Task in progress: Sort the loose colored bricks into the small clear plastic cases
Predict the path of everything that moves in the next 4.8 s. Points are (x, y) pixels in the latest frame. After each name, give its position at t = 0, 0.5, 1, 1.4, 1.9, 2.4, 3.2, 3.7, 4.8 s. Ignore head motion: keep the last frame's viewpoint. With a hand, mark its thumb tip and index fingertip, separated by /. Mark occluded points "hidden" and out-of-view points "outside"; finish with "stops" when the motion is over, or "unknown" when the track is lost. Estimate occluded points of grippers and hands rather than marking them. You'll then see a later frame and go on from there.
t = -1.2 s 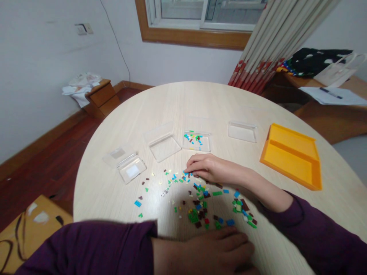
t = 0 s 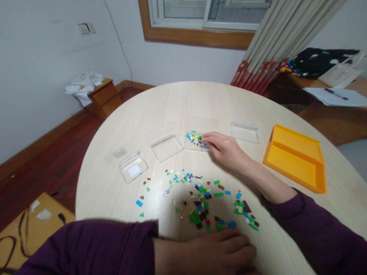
right hand: (210, 142)/(199, 144) (189, 175)/(184, 181) (190, 171)/(189, 176) (189, 172)/(185, 175) (192, 166)/(190, 171) (191, 166)/(190, 170) (208, 137)/(203, 136) (203, 151)/(199, 156) (198, 166)/(193, 165)

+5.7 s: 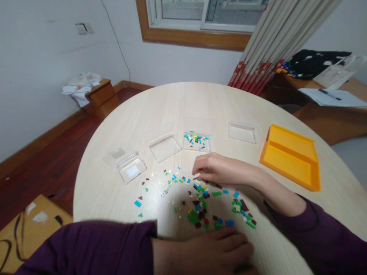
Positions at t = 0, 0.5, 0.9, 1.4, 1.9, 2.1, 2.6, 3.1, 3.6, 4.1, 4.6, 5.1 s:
pile of loose colored bricks: (201, 203) (201, 203) (201, 203) (201, 203) (201, 203) (201, 203) (201, 203) (201, 203) (201, 203) (201, 203) (192, 199) (197, 201)
left hand: outside/(252, 273) outside/(252, 274) outside/(253, 273) outside outside/(253, 273) outside/(252, 274) outside/(252, 273) outside/(253, 274) outside (184, 207)/(186, 209) (154, 198)/(143, 179) (162, 199)/(150, 177)
right hand: (199, 175)/(196, 180) (208, 139)/(202, 139) (198, 179)/(199, 184) (199, 171)/(201, 181) (202, 146)/(200, 150) (209, 140)/(203, 140) (220, 184)/(219, 187) (219, 179)/(218, 185) (229, 167)/(220, 171) (238, 184)/(226, 179) (214, 197)/(215, 172) (202, 172)/(192, 158)

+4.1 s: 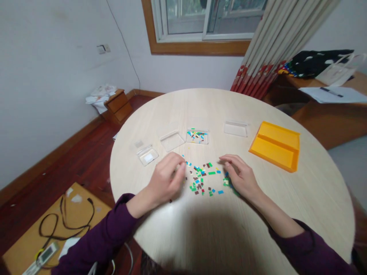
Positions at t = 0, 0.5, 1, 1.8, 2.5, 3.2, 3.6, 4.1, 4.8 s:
clear plastic case: (236, 129) (236, 129) (236, 129) (236, 129) (236, 129) (236, 129) (236, 129) (236, 128) (226, 135)
pile of loose colored bricks: (202, 179) (193, 177) (197, 178) (200, 179) (206, 182) (204, 181) (212, 182) (207, 181) (207, 181)
left hand: (183, 164)/(186, 170) (165, 176)/(157, 164) (171, 177)/(162, 163) (174, 159)/(174, 152) (211, 166)/(211, 159) (198, 186)/(186, 167) (214, 182)/(206, 163) (202, 151)/(201, 141) (207, 154)/(205, 145)
right hand: (226, 164)/(218, 162) (210, 175)/(212, 159) (200, 156)/(193, 148) (194, 146)/(184, 147) (215, 141)/(203, 144) (220, 153)/(206, 155) (223, 149)/(211, 155) (226, 142)/(229, 129) (208, 139)/(200, 132)

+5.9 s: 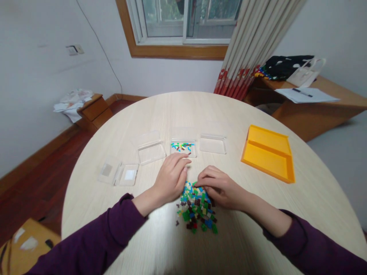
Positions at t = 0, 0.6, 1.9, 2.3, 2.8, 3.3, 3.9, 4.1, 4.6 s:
small green brick: (195, 185) (197, 172) (195, 169) (195, 169) (195, 169) (196, 170) stops
left hand: (185, 169)/(192, 165) (184, 173)/(193, 178) (196, 175)/(194, 171) (190, 172)/(193, 171) (189, 170)/(192, 171) (188, 168)/(192, 171) stops
right hand: (205, 185)/(195, 189) (210, 177)/(195, 177) (207, 174)/(203, 175) (199, 174)/(196, 174) (197, 174)/(191, 168) (197, 176)/(193, 171) (199, 174)/(197, 171) (199, 174)/(198, 172) (199, 175)/(198, 175)

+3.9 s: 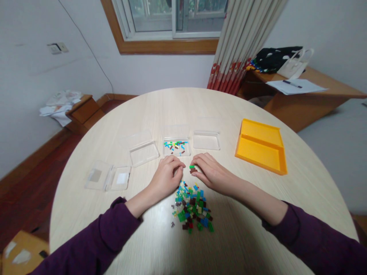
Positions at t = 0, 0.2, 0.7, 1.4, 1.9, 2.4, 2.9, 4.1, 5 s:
small green brick: (192, 167) (193, 167) (192, 169) (194, 168) (192, 149) (191, 148) (194, 154) (205, 136) (199, 137)
small brown brick: (193, 170) (194, 170) (194, 170) (195, 170) (193, 177) (192, 174) (191, 172) hidden (186, 163)
left hand: (181, 167)/(186, 169) (181, 167)/(186, 169) (180, 167)/(186, 170) (180, 167)/(185, 170) (180, 167)/(185, 170) (187, 179)/(199, 181) (187, 171)/(192, 166) (183, 168)/(186, 171) (183, 165)/(180, 166)
right hand: (193, 172)/(191, 169) (193, 172)/(192, 170) (193, 173)/(192, 173) (193, 172)/(191, 170) (196, 166)/(193, 168) (201, 156)/(188, 149) (202, 156)/(192, 152) (206, 140)/(202, 139) (191, 165)/(187, 165)

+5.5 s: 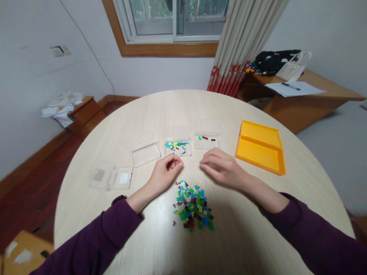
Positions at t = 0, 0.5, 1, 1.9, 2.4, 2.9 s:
small blue brick: (197, 187) (197, 188) (204, 178) (215, 161) (213, 144) (211, 141)
right hand: (203, 165)/(200, 167) (207, 196)/(196, 198) (207, 193)/(203, 193) (220, 149)/(216, 149) (214, 147)/(209, 147) (197, 195)/(190, 191)

